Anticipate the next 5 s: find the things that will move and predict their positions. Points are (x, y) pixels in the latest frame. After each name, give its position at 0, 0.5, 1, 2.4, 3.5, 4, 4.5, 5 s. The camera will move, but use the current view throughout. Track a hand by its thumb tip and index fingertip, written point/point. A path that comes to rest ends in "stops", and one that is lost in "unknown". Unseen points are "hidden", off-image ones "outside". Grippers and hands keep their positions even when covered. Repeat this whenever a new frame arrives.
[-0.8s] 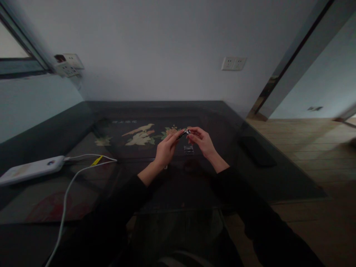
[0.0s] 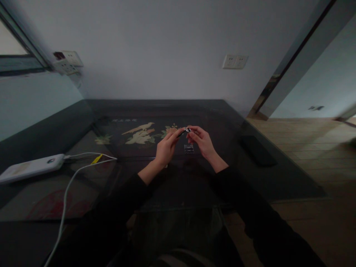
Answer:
black and silver razor handle: (181, 134) (181, 133) (178, 132) (179, 152) stops
razor blade cartridge: (188, 130) (188, 129) (191, 129) (190, 130) (180, 139) stops
left hand: (177, 139)/(184, 129) (176, 138)/(183, 128) (178, 137)/(180, 134) (180, 148)/(180, 148) (179, 143)/(181, 138) stops
right hand: (189, 132)/(188, 130) (189, 132)/(189, 128) (190, 131)/(188, 128) (188, 133)/(188, 128) (178, 143)/(180, 139) (181, 138)/(180, 141) (183, 137)/(185, 141) (184, 136)/(186, 140)

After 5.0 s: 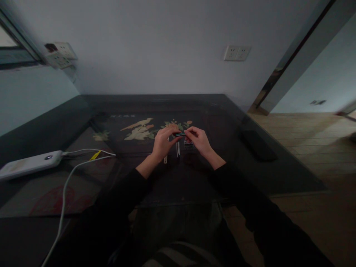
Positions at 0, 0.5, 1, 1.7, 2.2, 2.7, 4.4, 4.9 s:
razor blade cartridge: (181, 134) (181, 134) (182, 135) (191, 127) (192, 128) (195, 125) stops
white toothbrush: (166, 159) (166, 159) (166, 159) (166, 159) (169, 140) (174, 125) (186, 132) (186, 132)
left hand: (180, 136)/(181, 133) (181, 136)/(181, 132) (183, 137)/(182, 133) (167, 138)/(167, 139) (162, 146)/(166, 142) (174, 134)/(176, 134) (182, 144)/(184, 130) (182, 145)/(182, 130)
right hand: (184, 131)/(186, 136) (186, 131)/(180, 136) (186, 134)/(178, 138) (195, 125)/(185, 128) (196, 125)/(187, 129) (199, 123)/(189, 127) (196, 125)/(190, 130) (197, 125)/(192, 133)

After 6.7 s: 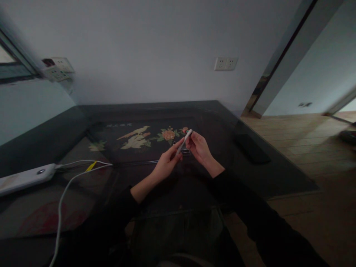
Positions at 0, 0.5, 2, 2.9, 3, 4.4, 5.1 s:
left hand: (181, 155)/(182, 139) (179, 152)/(178, 137) (180, 152)/(180, 137) (179, 152)/(179, 137) (179, 152)/(178, 136) (180, 160)/(181, 138) (178, 160)/(176, 135)

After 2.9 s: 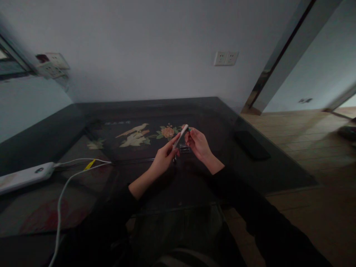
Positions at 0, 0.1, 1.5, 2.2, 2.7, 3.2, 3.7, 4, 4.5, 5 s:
left hand: (179, 150)/(178, 134) (178, 149)/(177, 133) (179, 157)/(180, 135) (177, 158)/(175, 132) (181, 160)/(180, 135) (178, 151)/(178, 133) (176, 148)/(178, 133) stops

